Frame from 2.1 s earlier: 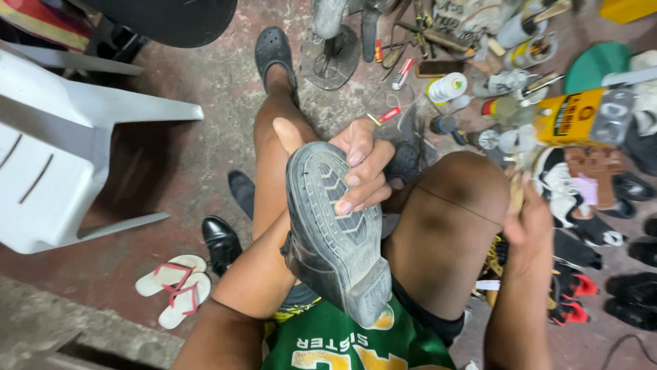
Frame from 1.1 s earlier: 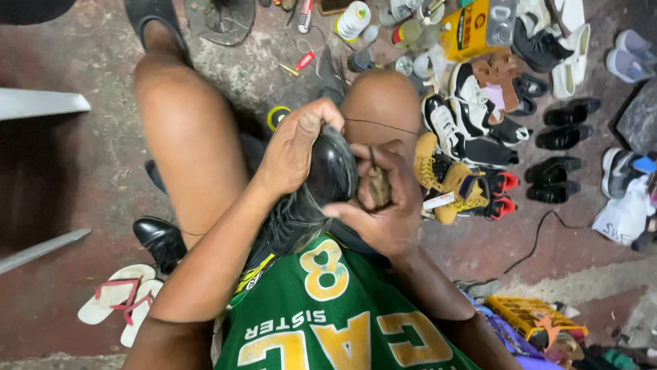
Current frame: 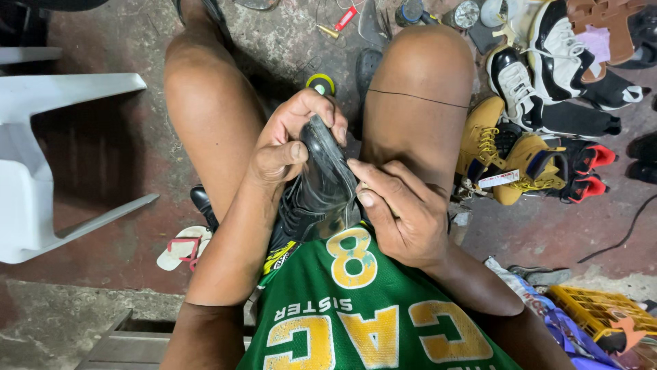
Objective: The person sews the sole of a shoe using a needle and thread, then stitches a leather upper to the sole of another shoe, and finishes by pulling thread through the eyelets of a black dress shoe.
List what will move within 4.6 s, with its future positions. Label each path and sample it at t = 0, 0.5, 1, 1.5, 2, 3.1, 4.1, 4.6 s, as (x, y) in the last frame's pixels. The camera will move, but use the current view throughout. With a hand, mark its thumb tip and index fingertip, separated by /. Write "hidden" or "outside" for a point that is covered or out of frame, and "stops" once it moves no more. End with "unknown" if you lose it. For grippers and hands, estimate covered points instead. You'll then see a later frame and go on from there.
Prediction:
black leather shoe with grey sole: (320, 185) (318, 188) (336, 142) (379, 121) (374, 142) (365, 162) stops
wooden-handled cobbler's tool: (364, 188) (379, 188) (426, 154) (431, 156) (423, 142) (424, 167) (407, 160) (420, 162)
left hand: (302, 154)/(327, 121) (296, 166)/(324, 133) (354, 190)/(325, 144) (388, 168)/(398, 98) (390, 187)/(385, 96) (386, 135)/(367, 104) stops
right hand: (366, 185)/(357, 160) (363, 191)/(362, 158) (408, 164)/(404, 158) (451, 140)/(420, 135) (386, 163)/(407, 127) (414, 159)/(417, 130) (416, 157)/(409, 130) (406, 158)/(420, 136)

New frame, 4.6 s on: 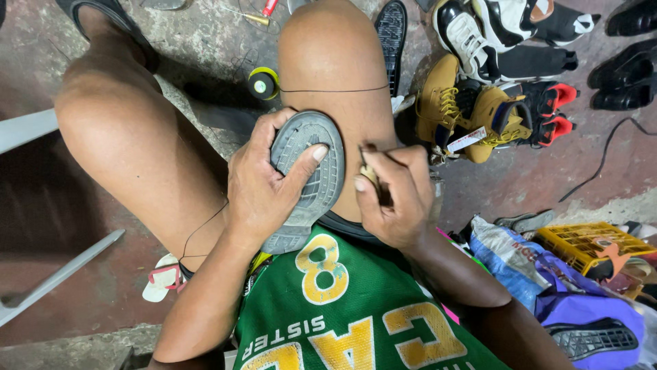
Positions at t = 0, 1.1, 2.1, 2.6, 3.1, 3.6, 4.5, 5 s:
black leather shoe with grey sole: (306, 181) (308, 177) (315, 175) stops
left hand: (321, 148)/(293, 115) (324, 145)/(296, 115) (331, 150)/(301, 119) (330, 144)/(301, 117) (332, 144)/(300, 115) (339, 151)/(301, 111) stops
right hand: (353, 169)/(361, 145) (355, 170)/(349, 135) (359, 176)/(357, 143) (360, 181)/(359, 147) (355, 176)/(359, 142) (356, 170)/(360, 138) (355, 161)/(354, 130) (360, 161)/(351, 125)

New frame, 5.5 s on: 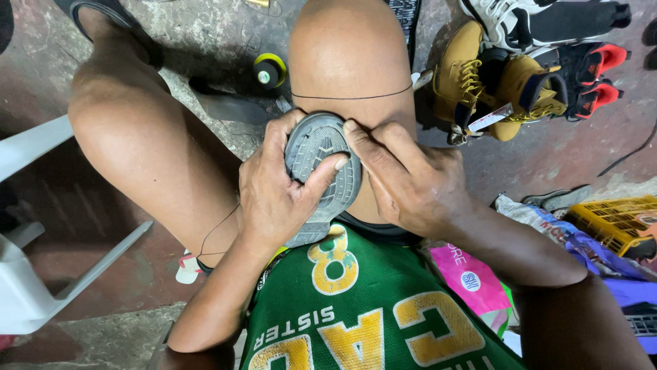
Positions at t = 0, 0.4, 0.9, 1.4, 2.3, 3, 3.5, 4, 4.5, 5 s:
black leather shoe with grey sole: (320, 177) (321, 180) (325, 188) (325, 181) (326, 177) (327, 177) (325, 185) (339, 184) stops
wooden-handled cobbler's tool: hidden (410, 168) (380, 189) hidden hidden hidden (397, 162) (393, 176) (396, 174) (398, 173)
left hand: (343, 157)/(301, 117) (344, 162)/(307, 123) (352, 177)/(316, 144) (352, 172)/(316, 137) (353, 171)/(318, 133) (353, 172)/(318, 134) (349, 176)/(326, 145) (366, 181)/(335, 151) (367, 178)/(341, 144) (363, 180)/(340, 151)
right hand: (369, 159)/(350, 124) (392, 156)/(364, 128) (380, 186)/(373, 160) (378, 175)/(371, 144) (381, 163)/(362, 131) (388, 153)/(357, 129) (388, 155)/(366, 136) (397, 177)/(386, 155) (396, 167)/(382, 145) (396, 164)/(382, 145)

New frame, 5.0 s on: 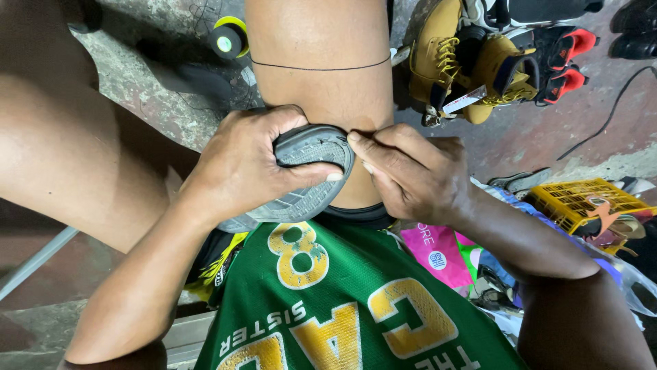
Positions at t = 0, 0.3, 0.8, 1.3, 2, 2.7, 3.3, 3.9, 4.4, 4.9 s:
black leather shoe with grey sole: (305, 175) (304, 175) (303, 173) (302, 173) (301, 177) (303, 180) (299, 184) (295, 180) (303, 179) (286, 185)
wooden-handled cobbler's tool: (372, 166) (374, 164) hidden hidden hidden hidden hidden (384, 90) (365, 143) (352, 139)
left hand: (334, 174)/(308, 141) (332, 175)/(308, 143) (334, 170)/(309, 138) (333, 168)/(305, 138) (330, 175)/(303, 140) (327, 175)/(301, 142) (331, 173)/(302, 144) (320, 169)/(295, 136) (295, 138)/(279, 140) (310, 177)/(278, 133)
right hand: (371, 156)/(355, 135) (374, 166)/(358, 142) (367, 158)/(350, 133) (367, 152)/(344, 129) (372, 143)/(335, 129) (360, 140)/(322, 134) (356, 148)/(315, 145) (386, 108)/(369, 74) (328, 161)/(343, 109) (316, 157)/(332, 115)

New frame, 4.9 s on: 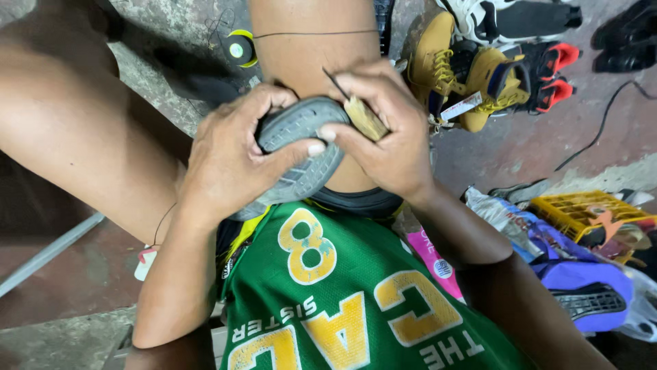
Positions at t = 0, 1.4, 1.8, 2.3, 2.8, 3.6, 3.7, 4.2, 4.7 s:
black leather shoe with grey sole: (298, 156) (286, 147) (286, 137) (286, 128) (286, 126) (289, 128) (289, 132) (289, 146) (292, 143)
wooden-handled cobbler's tool: (359, 113) hidden hidden hidden hidden hidden hidden (354, 132) (353, 140)
left hand: (320, 149)/(292, 109) (300, 108)/(254, 55) (313, 107)/(258, 53) (312, 107)/(258, 46) (312, 109)/(259, 46) (313, 112)/(263, 48) (314, 118)/(266, 56) (313, 126)/(281, 98) (317, 123)/(284, 101)
right hand: (326, 131)/(342, 89) (334, 131)/(328, 92) (331, 124)/(326, 81) (332, 111)/(326, 72) (333, 106)/(322, 68) (341, 102)/(315, 59) (342, 96)/(319, 58) (356, 133)/(339, 96) (355, 140)/(343, 104)

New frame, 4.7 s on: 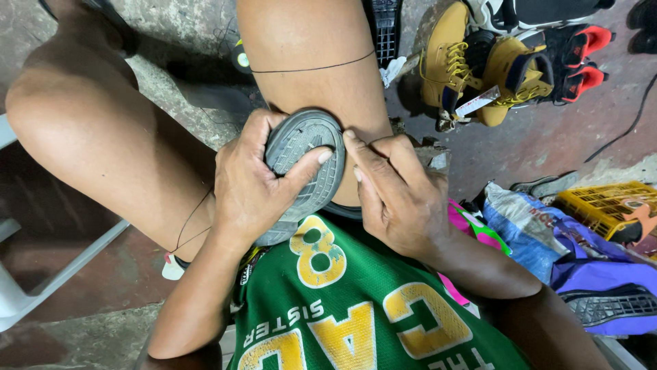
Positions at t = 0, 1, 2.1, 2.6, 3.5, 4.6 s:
wooden-handled cobbler's tool: (361, 171) hidden hidden (388, 149) hidden hidden
right hand: (364, 169)/(351, 137) (359, 149)/(338, 116) (360, 143)/(330, 119) (367, 144)/(337, 119) (363, 144)/(325, 115) (376, 130)/(314, 113)

